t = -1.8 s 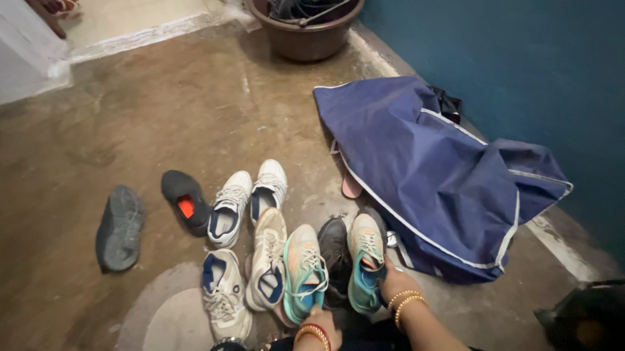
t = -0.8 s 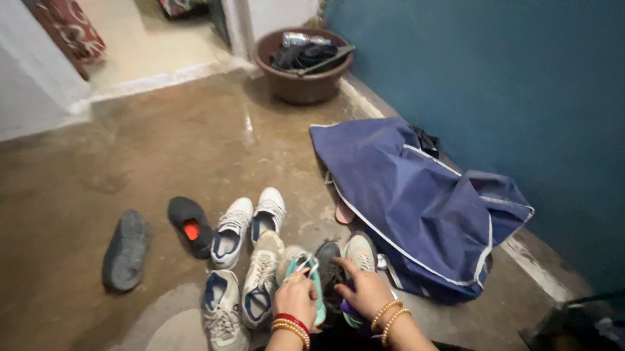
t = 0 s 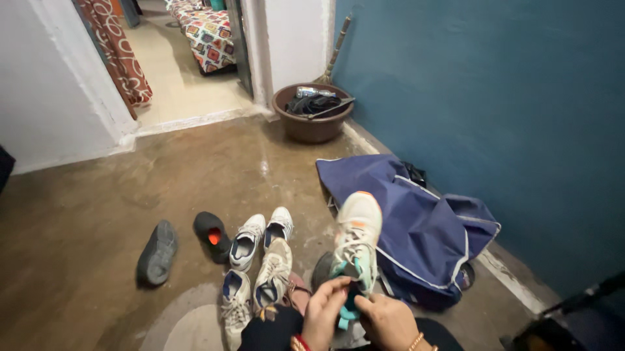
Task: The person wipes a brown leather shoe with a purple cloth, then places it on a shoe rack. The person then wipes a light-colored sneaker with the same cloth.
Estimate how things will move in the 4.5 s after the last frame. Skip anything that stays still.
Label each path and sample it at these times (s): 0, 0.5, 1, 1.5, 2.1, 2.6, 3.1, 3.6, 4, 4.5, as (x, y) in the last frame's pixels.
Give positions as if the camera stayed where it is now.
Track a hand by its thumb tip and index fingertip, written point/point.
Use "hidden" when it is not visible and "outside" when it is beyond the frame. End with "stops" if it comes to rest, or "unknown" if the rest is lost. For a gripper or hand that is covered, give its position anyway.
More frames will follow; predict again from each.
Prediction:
mint and cream sneaker with orange trim: (355, 252) (355, 255) (355, 251) (343, 241) (375, 265) (373, 271) (349, 269) (366, 280) (358, 275) (357, 276)
purple cloth: (354, 316) (354, 316) (354, 316) (354, 316) (354, 316) (354, 316) (408, 308) (373, 276) (374, 258) (385, 259)
left hand: (340, 291)/(346, 282) (340, 293)/(350, 284) (339, 281)/(350, 276) (327, 267)/(335, 262) (358, 286)/(362, 286) (359, 283)/(367, 286) (353, 282)/(355, 288) (358, 284)/(373, 305) (353, 282)/(369, 305) (368, 296)/(374, 287)
right hand: (364, 316)/(359, 305) (372, 320)/(369, 311) (370, 328)/(363, 310) (371, 309)/(365, 294) (402, 264)/(406, 252) (398, 264)/(402, 252) (434, 261)/(432, 271) (371, 281)/(376, 268) (383, 273)/(382, 252) (392, 276)/(376, 259)

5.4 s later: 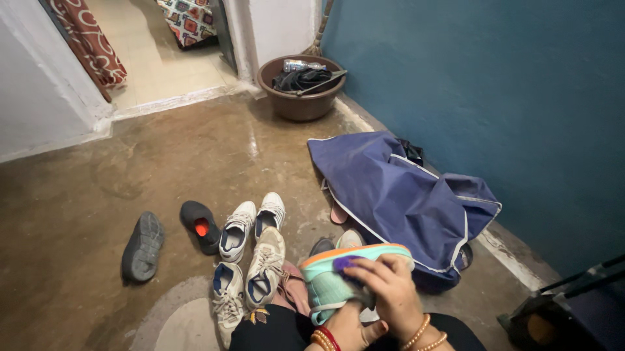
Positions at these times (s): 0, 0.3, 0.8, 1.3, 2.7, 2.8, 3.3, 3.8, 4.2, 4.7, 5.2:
mint and cream sneaker with orange trim: (353, 276) (351, 274) (351, 270) (352, 271) (346, 263) (347, 264) (347, 265) (351, 260) (353, 255) (350, 257) (349, 264)
purple cloth: (348, 265) (384, 250) (398, 246) (396, 246) (381, 236) (353, 255) (404, 241) (388, 241) (334, 282) (366, 251) (400, 236)
left hand: (384, 326)/(371, 295) (381, 325)/(371, 287) (378, 320)/(368, 283) (374, 317)/(368, 285) (321, 277)/(341, 263) (322, 277)/(341, 262) (313, 272)/(340, 259) (299, 271)/(338, 257) (293, 270)/(334, 261) (293, 268)/(335, 264) (310, 272)/(338, 261)
right hand: (369, 284)/(350, 266) (402, 264)/(384, 246) (415, 259)/(402, 239) (411, 262)/(397, 240) (386, 264)/(372, 243) (365, 283)/(351, 264) (408, 255)/(405, 234) (398, 254)/(391, 240) (349, 304)/(336, 287) (381, 280)/(368, 256) (404, 249)/(405, 231)

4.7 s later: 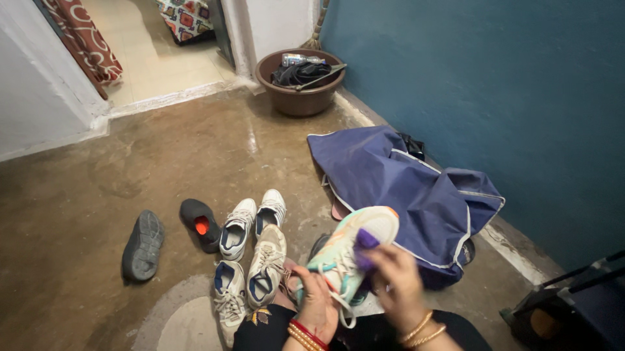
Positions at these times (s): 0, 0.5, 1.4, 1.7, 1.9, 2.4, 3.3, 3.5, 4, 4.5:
mint and cream sneaker with orange trim: (350, 253) (349, 260) (346, 256) (349, 261) (348, 261) (355, 260) (337, 244) (345, 249) (354, 262) (360, 269)
purple cloth: (366, 249) (401, 232) (343, 267) (385, 244) (386, 245) (401, 240) (346, 289) (367, 273) (385, 279) (399, 267)
left hand: (292, 266)/(335, 261) (310, 269)/(338, 258) (304, 272)/(334, 258) (298, 269)/(339, 259) (295, 268)/(338, 260) (292, 268)/(339, 256) (277, 268)/(322, 251) (292, 267)/(335, 255) (330, 265)/(344, 259) (361, 288)/(354, 272)
right hand: (382, 277)/(369, 253) (405, 246)/(405, 227) (361, 295)/(348, 278) (395, 259)/(393, 243) (393, 261)/(390, 244) (402, 251)/(406, 235) (357, 311)/(348, 290) (371, 286)/(369, 270) (390, 256)/(385, 247) (400, 247)/(400, 243)

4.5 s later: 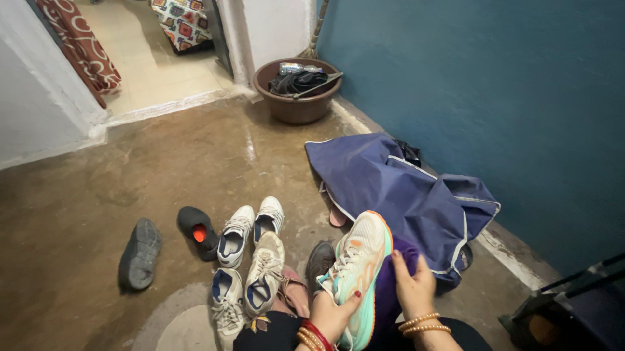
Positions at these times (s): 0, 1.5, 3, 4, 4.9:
mint and cream sneaker with orange trim: (357, 275) (377, 290) (330, 264) (358, 276) (363, 273)
purple cloth: (395, 273) (418, 251) (364, 281) (389, 257) (383, 262)
left hand: (358, 294)/(352, 279) (372, 304)/(372, 292) (322, 267)/(321, 259) (350, 279)/(352, 271) (337, 268)/(363, 275)
right hand: (397, 254)/(397, 249) (413, 260)/(410, 240) (376, 300)/(352, 277) (391, 283)/(380, 243) (385, 286)/(373, 249)

